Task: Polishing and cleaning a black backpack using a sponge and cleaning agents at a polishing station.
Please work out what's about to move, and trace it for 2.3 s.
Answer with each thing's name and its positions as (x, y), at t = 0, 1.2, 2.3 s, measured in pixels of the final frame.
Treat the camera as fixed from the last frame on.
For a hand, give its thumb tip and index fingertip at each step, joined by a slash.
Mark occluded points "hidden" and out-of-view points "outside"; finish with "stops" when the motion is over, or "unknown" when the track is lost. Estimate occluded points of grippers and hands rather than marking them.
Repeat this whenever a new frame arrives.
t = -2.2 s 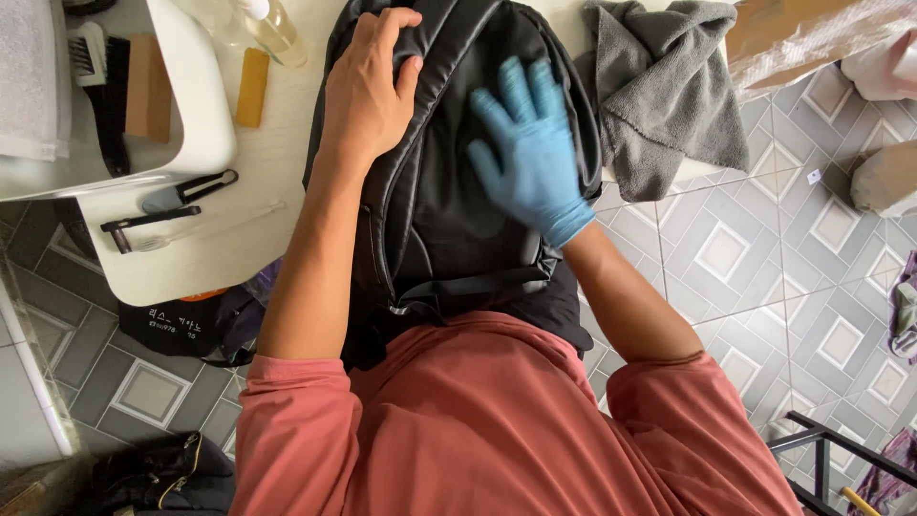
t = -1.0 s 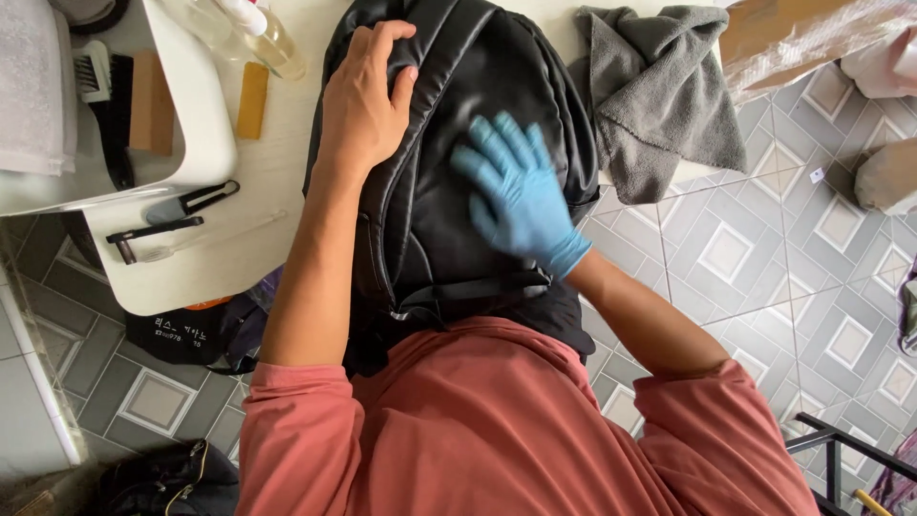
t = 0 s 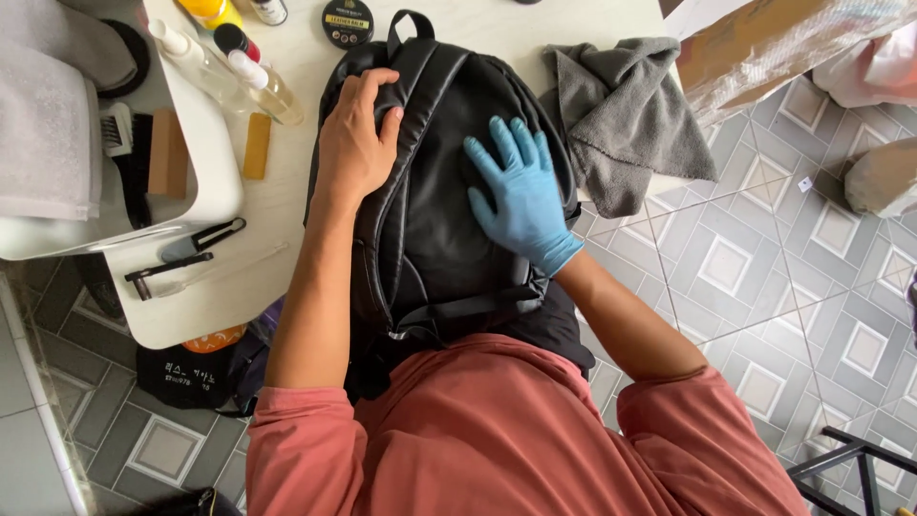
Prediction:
left hand: (396, 107)/(393, 78) (462, 267)/(410, 207) (457, 277)/(407, 207)
right hand: (468, 201)/(461, 148) (420, 154)/(396, 107) (429, 240)/(400, 183)

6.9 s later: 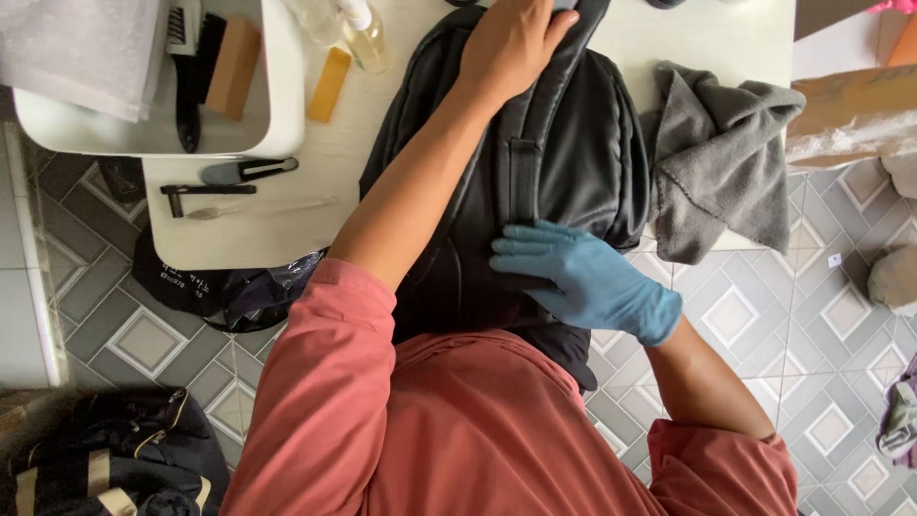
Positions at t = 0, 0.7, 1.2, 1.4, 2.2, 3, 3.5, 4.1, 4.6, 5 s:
black leather backpack: (504, 179) (511, 188) (513, 170) (522, 171) (517, 179) (503, 184) (501, 182) (498, 183) (488, 174) (486, 186)
round dark sponge pad: (527, 258) (523, 261) (521, 210) (526, 197) (549, 136) (515, 197) (518, 313) (632, 176) (559, 142) (593, 121)
left hand: (577, 15)/outside (573, 15)/outside (575, 11)/outside (584, 20)/outside (593, 23)/outside (575, 18)/outside (571, 14)/outside (534, 186)/(508, 115) (525, 315)/(514, 277) (401, 267)/(407, 249)
right hand: (520, 285)/(491, 267) (525, 288)/(482, 274) (517, 230)/(486, 202) (541, 238)/(514, 216) (557, 162)/(522, 123) (504, 220)/(479, 191) (525, 323)/(500, 296) (649, 191)/(650, 153) (579, 139)/(576, 115) (611, 136)/(616, 99)

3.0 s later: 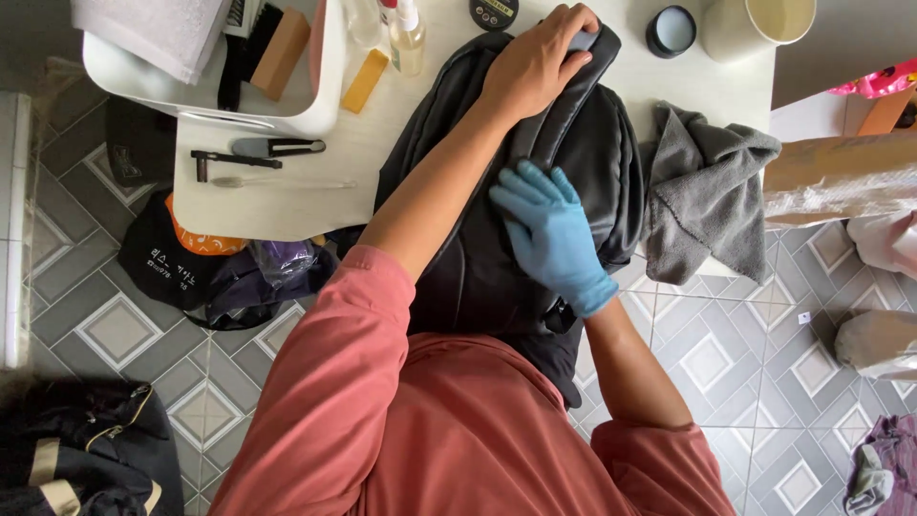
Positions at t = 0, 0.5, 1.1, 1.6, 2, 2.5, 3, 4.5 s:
black leather backpack: (509, 193) (507, 192) (508, 184) (498, 178) (497, 185) (498, 172) (492, 167) (499, 180)
round dark sponge pad: (521, 201) (518, 303) (631, 183) (566, 153) (601, 130) (457, 223) (475, 194) (511, 150)
left hand: (586, 53)/(585, 34) (583, 50)/(587, 27) (542, 188)/(523, 125) (521, 313)/(512, 278) (410, 252)/(416, 237) (425, 245)/(417, 229) (433, 258)/(418, 225) (444, 275)/(418, 229)
right hand: (509, 222)/(488, 192) (523, 313)/(502, 286) (646, 195)/(648, 166) (585, 150)/(583, 131) (616, 142)/(621, 115) (452, 240)/(431, 225) (468, 212)/(450, 197) (507, 174)/(486, 152)

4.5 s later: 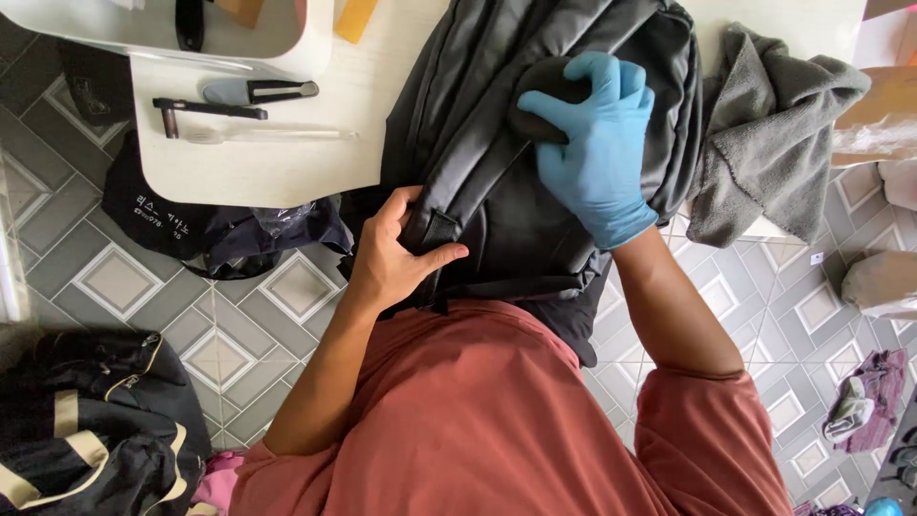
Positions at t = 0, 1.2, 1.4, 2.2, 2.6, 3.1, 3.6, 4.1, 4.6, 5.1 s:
black leather backpack: (533, 136) (548, 132) (546, 131) (541, 138) (540, 134) (533, 151) (542, 181) (566, 168) (574, 161) (561, 154)
round dark sponge pad: (552, 100) (586, 81) (578, 78) (577, 103) (557, 112) (496, 174) (600, 261) (667, 251) (665, 303) (739, 289)
left hand: (467, 250)/(436, 195) (465, 252)/(439, 203) (465, 254)/(439, 204) (460, 263)/(433, 205) (465, 278)/(437, 210) (435, 275)/(447, 217) (549, 239)/(554, 117) (563, 230)/(563, 106) (551, 194)/(547, 99) (526, 229)/(539, 180)
right hand: (545, 130)/(521, 103) (568, 131)/(552, 92) (557, 130)/(548, 97) (569, 151)/(544, 101) (561, 149)/(530, 90) (497, 183)/(466, 151) (598, 333)/(578, 251) (674, 321)/(639, 295) (704, 344)/(674, 300) (774, 303)/(742, 273)

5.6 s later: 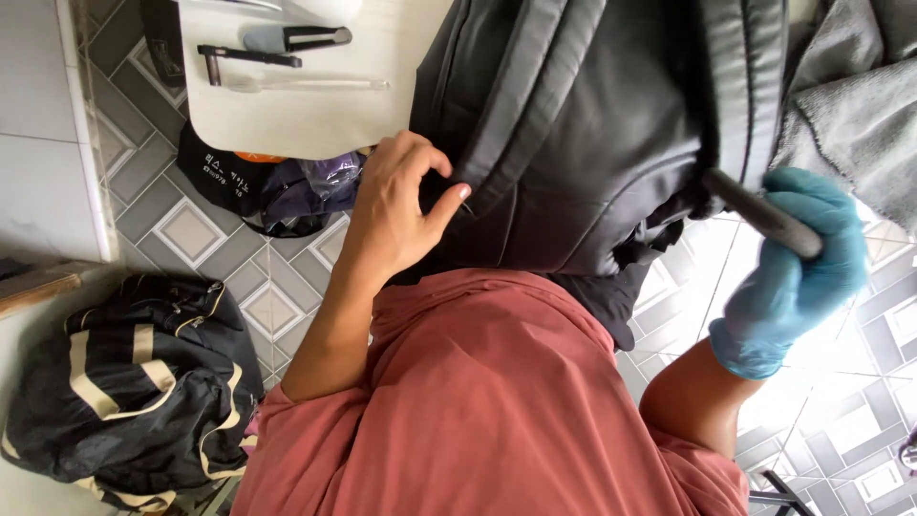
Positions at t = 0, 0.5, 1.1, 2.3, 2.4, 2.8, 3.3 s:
black leather backpack: (590, 100) (592, 87) (584, 88) (584, 81) (582, 79) (579, 81) (580, 90)
round dark sponge pad: (762, 214) (539, 144) (533, 151) (565, 79) (592, 13) (585, 35) outside
left hand: (462, 187)/(444, 175) (497, 229)/(463, 135) (490, 224)/(457, 149) (492, 235)/(463, 165) (490, 234)/(463, 161) (494, 235)/(467, 164) (498, 235)/(471, 165)
right hand: (789, 217)/(764, 208) (542, 162)/(516, 142) (533, 202)/(508, 162) (573, 125)/(527, 91) (602, 60)/(555, 22) (598, 69)/(573, 43) outside

